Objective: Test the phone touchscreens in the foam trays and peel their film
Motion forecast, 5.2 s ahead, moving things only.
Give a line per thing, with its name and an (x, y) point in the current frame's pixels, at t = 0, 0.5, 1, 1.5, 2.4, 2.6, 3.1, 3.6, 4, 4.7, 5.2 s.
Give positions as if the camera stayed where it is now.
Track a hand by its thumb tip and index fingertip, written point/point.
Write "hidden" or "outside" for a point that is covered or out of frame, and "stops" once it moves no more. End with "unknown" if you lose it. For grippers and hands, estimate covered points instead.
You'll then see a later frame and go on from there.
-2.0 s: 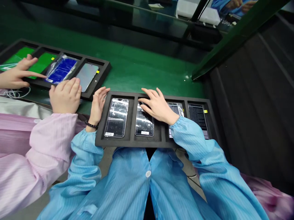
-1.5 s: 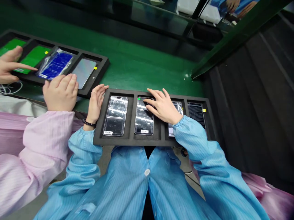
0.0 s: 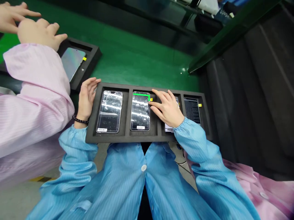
right hand: (150, 107)/(148, 104) (152, 132)/(148, 128) (152, 134)/(148, 131) (134, 137)/(131, 132) (134, 105)/(133, 102) (133, 121)/(132, 116) (137, 131)/(134, 128) (136, 135)/(132, 132) (142, 132)/(136, 128) (137, 135)/(132, 130) (135, 136)/(132, 131)

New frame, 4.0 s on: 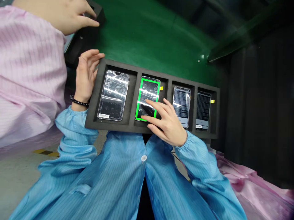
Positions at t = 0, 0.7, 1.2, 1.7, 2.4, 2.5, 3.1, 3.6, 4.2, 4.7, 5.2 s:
right hand: (149, 124)/(142, 118) (142, 126)/(137, 120) (140, 127)/(136, 121) (145, 124)/(140, 117) (144, 126)/(137, 121) (143, 127)/(137, 121) (164, 102)/(155, 97) (118, 77)/(115, 74) (109, 79)/(108, 76) (125, 84)/(123, 79) (129, 82)/(127, 80)

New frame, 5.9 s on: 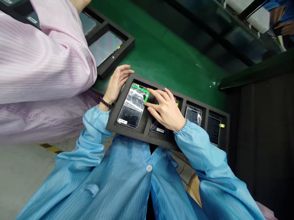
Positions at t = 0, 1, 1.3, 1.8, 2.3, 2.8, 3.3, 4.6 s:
right hand: (147, 107)/(143, 105) (142, 125)/(137, 125) (142, 131)/(137, 130) (135, 131)/(131, 128) (124, 126)/(119, 121) (124, 129)/(120, 123) (124, 128)/(120, 123) (134, 92)/(132, 88)

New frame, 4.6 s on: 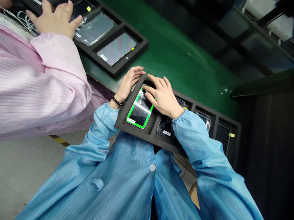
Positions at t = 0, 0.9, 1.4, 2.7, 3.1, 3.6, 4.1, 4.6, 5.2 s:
right hand: (144, 93)/(142, 89) (131, 126)/(127, 120) (134, 118)/(130, 112) (159, 98)/(158, 93) (152, 106)/(150, 100) (136, 121)/(136, 114) (135, 117)/(130, 112) (145, 89)/(143, 86) (145, 106)/(143, 101)

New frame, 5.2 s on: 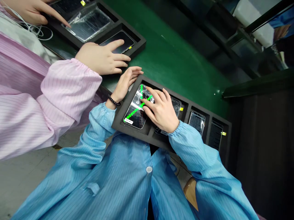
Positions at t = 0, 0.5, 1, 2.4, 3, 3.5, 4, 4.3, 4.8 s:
left hand: (130, 65)/(141, 70) (130, 66)/(141, 70) (129, 66)/(140, 70) (163, 54)/(165, 60) (162, 54)/(164, 60) (163, 53)/(165, 58) (163, 53)/(164, 60) (162, 55)/(164, 60) (161, 56)/(164, 62)
right hand: (143, 106)/(141, 101) (144, 126)/(141, 118) (144, 138)/(142, 130) (145, 93)/(141, 88) (144, 110)/(141, 104) (145, 124)/(140, 121) (150, 126)/(143, 124) (161, 101)/(156, 95) (171, 105)/(165, 99)

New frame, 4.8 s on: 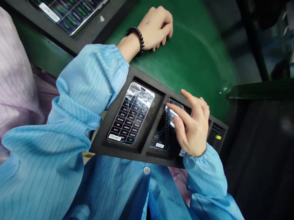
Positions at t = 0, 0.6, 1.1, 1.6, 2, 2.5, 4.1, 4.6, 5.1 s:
left hand: (167, 29)/(171, 40) (167, 29)/(171, 40) (168, 28)/(170, 39) (169, 29)/(169, 36) stops
right hand: (174, 116)/(166, 105) (202, 132)/(194, 116) (183, 119)/(181, 108) (173, 135)/(168, 123) (163, 150)/(157, 137) (165, 160)/(154, 142) (171, 149)/(166, 135) (171, 167)/(165, 153) (197, 140)/(190, 126)

